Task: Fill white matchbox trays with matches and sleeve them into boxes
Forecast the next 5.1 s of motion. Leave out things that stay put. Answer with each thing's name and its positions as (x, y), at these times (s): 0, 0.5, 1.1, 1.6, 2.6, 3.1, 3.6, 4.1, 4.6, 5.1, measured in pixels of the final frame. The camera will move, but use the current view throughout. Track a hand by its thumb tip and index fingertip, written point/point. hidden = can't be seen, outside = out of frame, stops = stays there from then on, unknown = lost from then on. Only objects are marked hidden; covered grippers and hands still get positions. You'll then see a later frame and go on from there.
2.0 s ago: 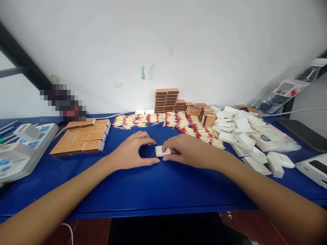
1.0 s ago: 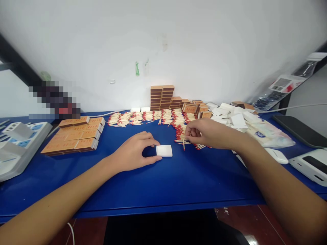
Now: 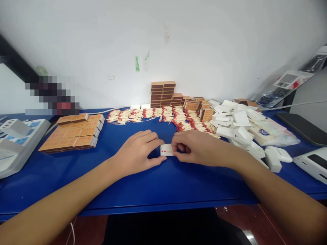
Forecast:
red-tipped match: hidden hidden (186, 144) (188, 143) (168, 149) (169, 154) hidden hidden hidden hidden
red-tipped match: hidden hidden hidden hidden hidden hidden (184, 140) (183, 142) (182, 143) (173, 145)
right hand: (178, 155)/(180, 154) (176, 154)/(179, 156) (188, 144)/(187, 146) (192, 145)/(195, 146) (171, 150)/(175, 152) (171, 152)/(174, 155) (191, 139)/(196, 142) (193, 143)/(194, 145) (189, 145)/(191, 146) (180, 146)/(183, 148)

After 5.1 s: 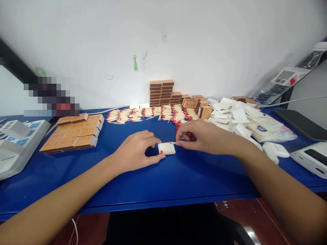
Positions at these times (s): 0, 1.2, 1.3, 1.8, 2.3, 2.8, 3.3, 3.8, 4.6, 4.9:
red-tipped match: (172, 143) (165, 148) (166, 148) (167, 150) hidden hidden hidden hidden hidden hidden
red-tipped match: hidden hidden hidden hidden (180, 139) (183, 138) (183, 138) (172, 141) hidden hidden
right hand: (179, 144)/(182, 146) (171, 149)/(170, 152) (172, 149)/(170, 152) (172, 146)/(169, 149) (188, 138)/(189, 141) (193, 138)/(192, 141) (191, 137)/(191, 141) (176, 141)/(178, 144) (191, 135)/(190, 139) (190, 136)/(187, 141)

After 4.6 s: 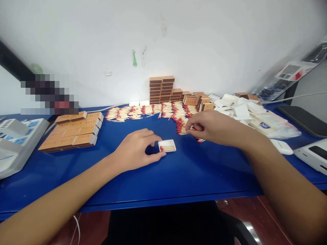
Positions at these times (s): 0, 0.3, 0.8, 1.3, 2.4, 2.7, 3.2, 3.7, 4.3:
red-tipped match: hidden hidden hidden hidden (182, 134) (182, 135) (175, 137) hidden hidden
right hand: (192, 132)/(191, 136) (191, 133)/(188, 138) (187, 134)/(184, 137) (181, 135)/(184, 138) (188, 132)/(190, 136) (188, 135)/(190, 139) (178, 137)/(182, 140) (177, 136)/(180, 140) (186, 133)/(185, 137)

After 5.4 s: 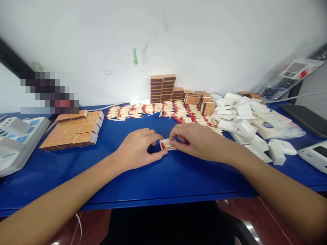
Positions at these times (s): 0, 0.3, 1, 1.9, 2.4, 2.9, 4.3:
red-tipped match: hidden hidden (182, 134) (180, 138) (181, 138) (182, 142) hidden
right hand: (173, 141)/(175, 144) (192, 125)/(192, 129) (191, 132)/(190, 135) (188, 138)/(192, 139) (184, 135)/(188, 137) (187, 143)/(189, 143) (186, 137)/(188, 139)

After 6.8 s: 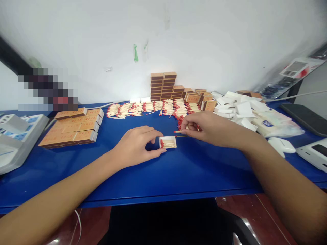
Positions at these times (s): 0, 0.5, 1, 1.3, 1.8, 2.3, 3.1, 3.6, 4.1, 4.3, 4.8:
red-tipped match: (178, 131) (167, 140) (167, 142) (167, 142) hidden hidden hidden hidden hidden hidden hidden
red-tipped match: hidden hidden hidden hidden hidden hidden (183, 132) (179, 132) (167, 142) (168, 142) hidden
right hand: (182, 131)/(187, 134) (170, 139)/(172, 141) (171, 142)/(173, 145) (172, 144)/(173, 147) (172, 145)/(180, 147) (184, 136)/(185, 137) (188, 133)/(188, 135) (182, 134)/(187, 135) (170, 143)/(175, 146) (174, 142)/(178, 145) (188, 128)/(190, 131)

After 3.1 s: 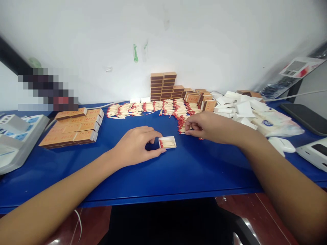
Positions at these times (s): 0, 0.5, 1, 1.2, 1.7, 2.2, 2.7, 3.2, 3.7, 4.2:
red-tipped match: (183, 132) (179, 132) (167, 141) (168, 141) hidden hidden hidden hidden hidden hidden
red-tipped match: hidden hidden hidden hidden (183, 130) (182, 132) (168, 138) (168, 141) hidden hidden
right hand: (188, 133)/(188, 134) (182, 134)/(187, 135) (170, 143)/(175, 146) (174, 142)/(178, 145) (188, 127)/(190, 130) (186, 132)/(187, 134) (173, 139)/(176, 142) (174, 142)/(179, 144) (188, 129)/(189, 133) (186, 133)/(187, 134)

